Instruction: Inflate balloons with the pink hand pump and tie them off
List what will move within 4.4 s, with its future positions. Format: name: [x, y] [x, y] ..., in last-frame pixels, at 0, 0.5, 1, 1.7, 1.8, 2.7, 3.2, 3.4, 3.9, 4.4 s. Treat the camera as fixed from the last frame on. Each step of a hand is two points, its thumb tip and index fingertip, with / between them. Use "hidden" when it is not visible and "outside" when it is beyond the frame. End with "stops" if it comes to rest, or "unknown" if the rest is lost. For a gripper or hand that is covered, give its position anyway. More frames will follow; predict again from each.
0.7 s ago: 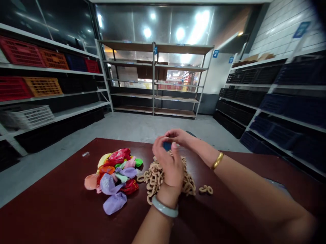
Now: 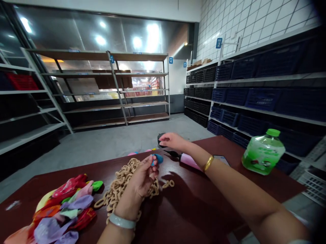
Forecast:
blue balloon: [157, 159] [128, 159] [130, 161] [137, 158] [138, 158] [129, 160] [126, 159] [129, 162] [133, 162] [134, 164]
pink hand pump: [187, 160] [171, 155] [166, 165] [168, 164] [169, 163] [167, 164] stops
left hand: [153, 157]/[154, 159] [127, 156]/[127, 153] [134, 155]/[135, 154] [146, 155]/[146, 154] [148, 155]/[148, 154] [135, 154]/[136, 148] [131, 156]/[131, 150] [140, 155]/[136, 150] [145, 154]/[148, 153] [145, 155]/[149, 156]
right hand: [161, 145]/[160, 143] [174, 161]/[173, 151] [168, 172]/[165, 159] [169, 172]/[165, 158] [169, 172]/[166, 157] [167, 174]/[164, 159] [167, 175]/[163, 160] [168, 174]/[164, 159] [169, 174]/[164, 159] [168, 176]/[163, 161]

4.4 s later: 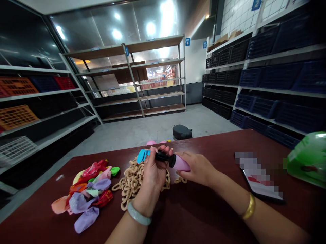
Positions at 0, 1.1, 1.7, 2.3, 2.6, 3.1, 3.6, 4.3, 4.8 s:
blue balloon: [143, 156] [104, 155] [117, 153] [83, 156] [87, 160] [117, 156] [78, 158] [114, 155] [82, 155]
pink hand pump: [178, 163] [175, 159] [172, 165] [170, 165] [174, 164] [171, 166] stops
left hand: [155, 148]/[159, 148] [121, 144]/[125, 151] [137, 146]/[140, 153] [115, 146]/[114, 153] [117, 148]/[116, 154] [144, 148]/[146, 156] [115, 146]/[114, 153] [144, 148]/[146, 156] [118, 145]/[118, 153]
right hand: [181, 172]/[174, 155] [187, 168]/[179, 153] [182, 177]/[174, 161] [181, 178]/[172, 160] [185, 174]/[176, 160] [178, 180]/[171, 162] [184, 180]/[174, 164] [176, 184]/[170, 164] [182, 183]/[174, 166]

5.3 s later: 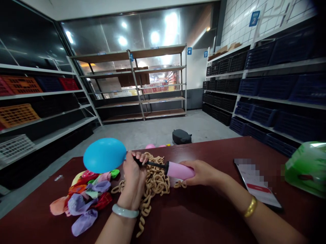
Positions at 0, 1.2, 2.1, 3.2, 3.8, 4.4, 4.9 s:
blue balloon: [105, 155] [91, 159] [86, 156] [115, 153] [87, 161] [112, 159] [53, 165]
pink hand pump: [177, 171] [178, 170] [177, 171] [177, 174] [187, 170] [177, 174] [177, 171]
left hand: [135, 149]/[135, 155] [127, 148]/[126, 155] [124, 147]/[123, 154] [145, 149]/[147, 158] [129, 148]/[131, 156] [151, 151]/[151, 160] [112, 148]/[112, 155]
right hand: [185, 184]/[178, 170] [189, 185]/[179, 169] [188, 187]/[178, 173] [184, 188]/[175, 176] [202, 184]/[190, 172] [184, 189]/[175, 177] [189, 188]/[178, 169]

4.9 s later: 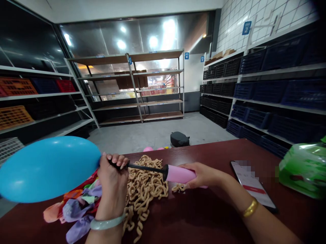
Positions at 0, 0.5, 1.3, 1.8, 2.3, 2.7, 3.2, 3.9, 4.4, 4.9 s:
blue balloon: [50, 169] [104, 163] [62, 164] [99, 159] [110, 156] [77, 158] [82, 163] [108, 157] [105, 155] [68, 166]
pink hand pump: [175, 174] [175, 176] [178, 173] [178, 175] [173, 177] [176, 174] [183, 173] [175, 176] [173, 177] [179, 173]
left hand: [110, 151]/[110, 159] [145, 153]/[147, 161] [117, 151]/[115, 157] [141, 152]/[143, 160] [146, 153]/[147, 160] [123, 151]/[123, 157] [125, 151]/[125, 157] [146, 153]/[149, 161] [143, 152]/[144, 159] [121, 150]/[120, 157]
right hand: [187, 190]/[176, 172] [180, 193]/[172, 176] [193, 188]/[179, 170] [186, 191]/[174, 175] [178, 194]/[169, 175] [189, 190]/[176, 173] [198, 187]/[184, 173] [179, 192]/[172, 180] [179, 192]/[171, 178] [195, 187]/[181, 172]

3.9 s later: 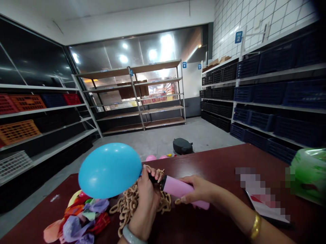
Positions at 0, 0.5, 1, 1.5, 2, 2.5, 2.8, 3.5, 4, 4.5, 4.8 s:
blue balloon: [110, 170] [107, 168] [71, 182] [90, 173] [106, 174] [67, 181] [67, 188] [82, 166] [66, 188] [98, 173] [64, 182]
left hand: [148, 164]/[150, 172] [144, 163]/[146, 171] [122, 162]/[122, 169] [134, 163]/[135, 170] [148, 165]/[152, 172] [118, 161]/[120, 169] [119, 164]/[120, 172] [130, 162]/[132, 170] [125, 163]/[127, 171] [144, 164]/[146, 172] [121, 162]/[123, 169]
right hand: [182, 206]/[175, 193] [183, 206]/[174, 190] [199, 200]/[184, 183] [198, 202]/[183, 183] [185, 205]/[175, 190] [195, 203]/[181, 189] [195, 202]/[181, 184] [183, 205]/[173, 177] [192, 198]/[180, 174] [181, 206]/[171, 178] [190, 203]/[177, 182]

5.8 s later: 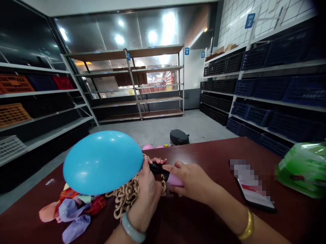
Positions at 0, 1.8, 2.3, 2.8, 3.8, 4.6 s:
blue balloon: [103, 163] [174, 126] [170, 121] [129, 124] [100, 129] [94, 131]
pink hand pump: [174, 178] [216, 194] stops
left hand: [149, 156]/[152, 163] [171, 170]/[173, 178] [165, 161]/[168, 166] [113, 151]/[117, 154] [123, 148]/[127, 151] [117, 149]/[120, 152]

